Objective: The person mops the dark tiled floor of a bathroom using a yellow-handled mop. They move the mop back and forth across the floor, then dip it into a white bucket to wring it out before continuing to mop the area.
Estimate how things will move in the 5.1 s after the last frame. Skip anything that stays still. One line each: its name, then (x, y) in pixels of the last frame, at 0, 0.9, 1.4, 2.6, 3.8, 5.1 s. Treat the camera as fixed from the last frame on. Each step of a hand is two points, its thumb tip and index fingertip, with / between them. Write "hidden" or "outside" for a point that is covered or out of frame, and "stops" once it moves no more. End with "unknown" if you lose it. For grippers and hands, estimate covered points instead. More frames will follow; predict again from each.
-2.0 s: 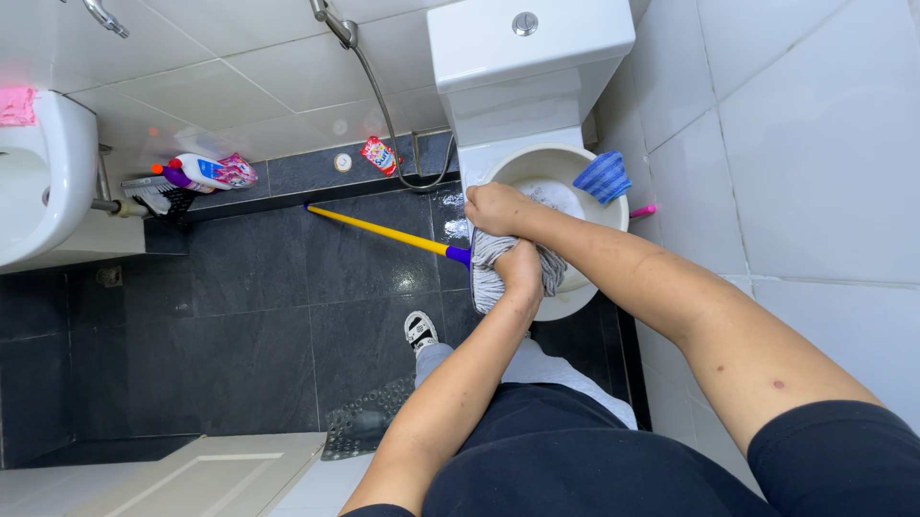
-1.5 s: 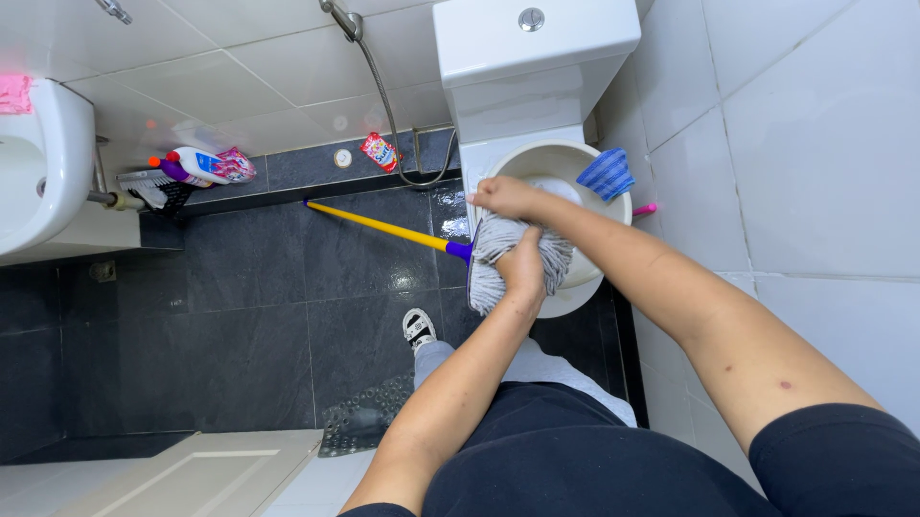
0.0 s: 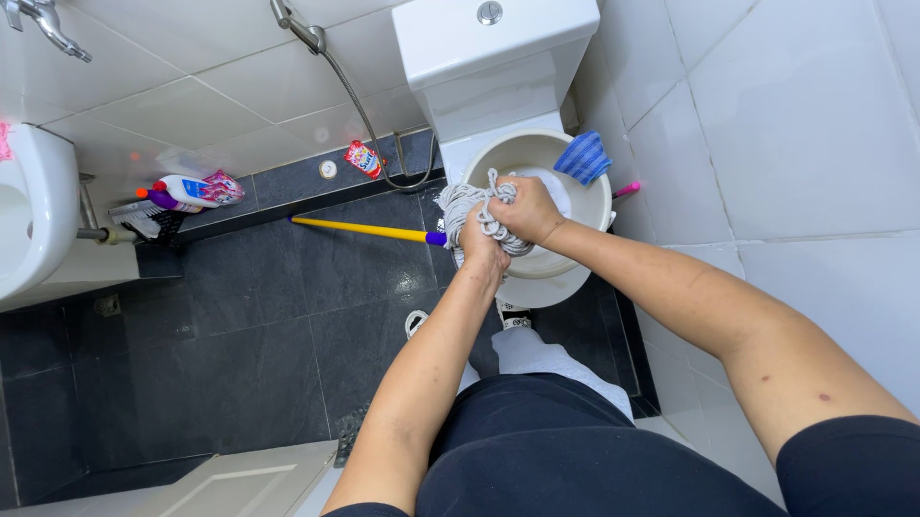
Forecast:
yellow-handled string mop: (427, 237) (404, 259) (397, 265) (304, 297) (288, 267) (362, 210)
left hand: (485, 195)/(493, 196) (444, 207)/(482, 204) (418, 245)/(433, 255) (300, 272)/(338, 281) (311, 247)/(330, 254) (374, 209)/(366, 219)
right hand: (493, 199)/(500, 200) (472, 240)/(462, 232) (494, 246)/(459, 230) (445, 193)/(453, 193) (281, 299)/(277, 249) unknown

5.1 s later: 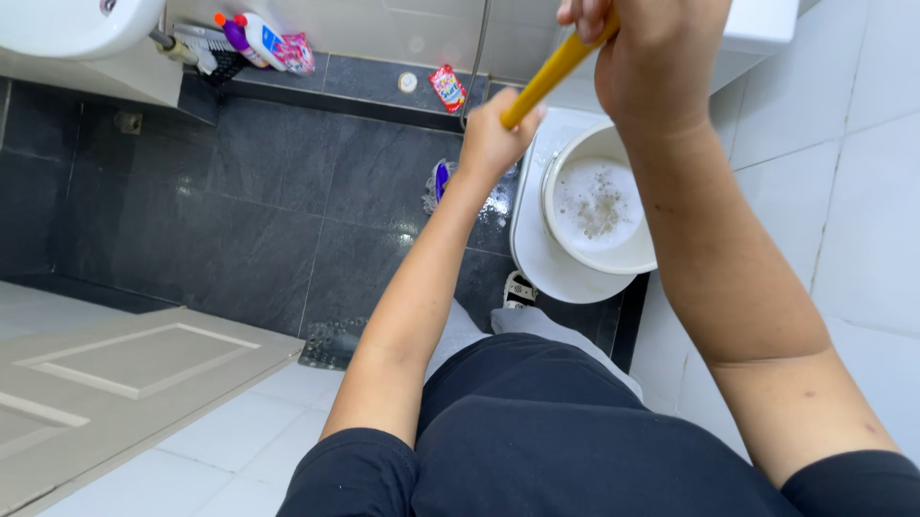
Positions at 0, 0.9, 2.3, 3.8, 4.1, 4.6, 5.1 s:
yellow-handled string mop: (526, 101) (488, 195) (406, 206) (137, 255) (155, 239) (197, 247) (59, 252)
left hand: (541, 104)/(524, 112) (581, 216)/(571, 222) (500, 247)/(493, 248) (243, 215)/(235, 223) (276, 207)/(265, 222) (325, 230)/(328, 237) (158, 242)/(151, 241)

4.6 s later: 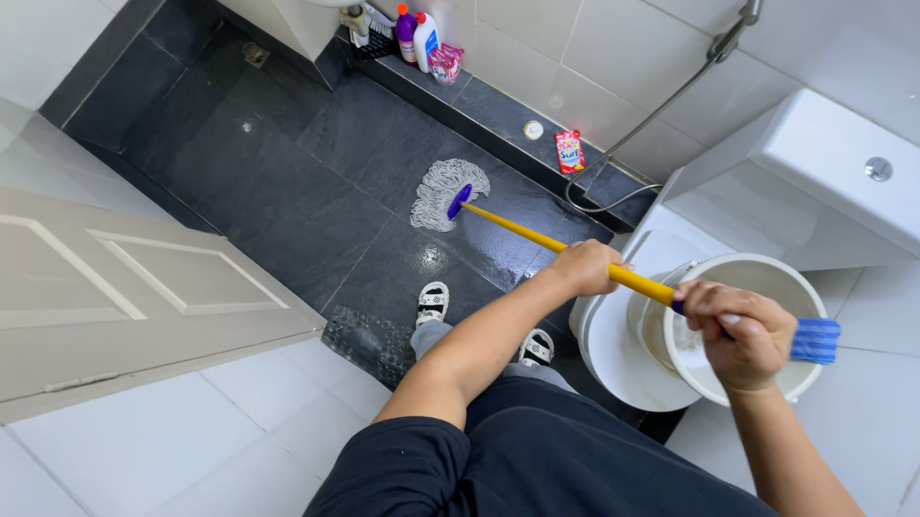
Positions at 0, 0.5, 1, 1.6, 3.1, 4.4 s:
yellow-handled string mop: (525, 233) (376, 169) (344, 196) (278, 196) (339, 188) (132, 219)
left hand: (630, 271)/(615, 276) (434, 198)/(426, 194) (435, 210)/(427, 228) (365, 218)/(364, 233) (419, 198)/(412, 202) (226, 196)/(232, 217)
right hand: (730, 327)/(697, 319) (418, 206)/(408, 213) (429, 229)/(416, 221) (356, 236)/(347, 235) (421, 200)/(413, 196) (151, 207)/(176, 221)

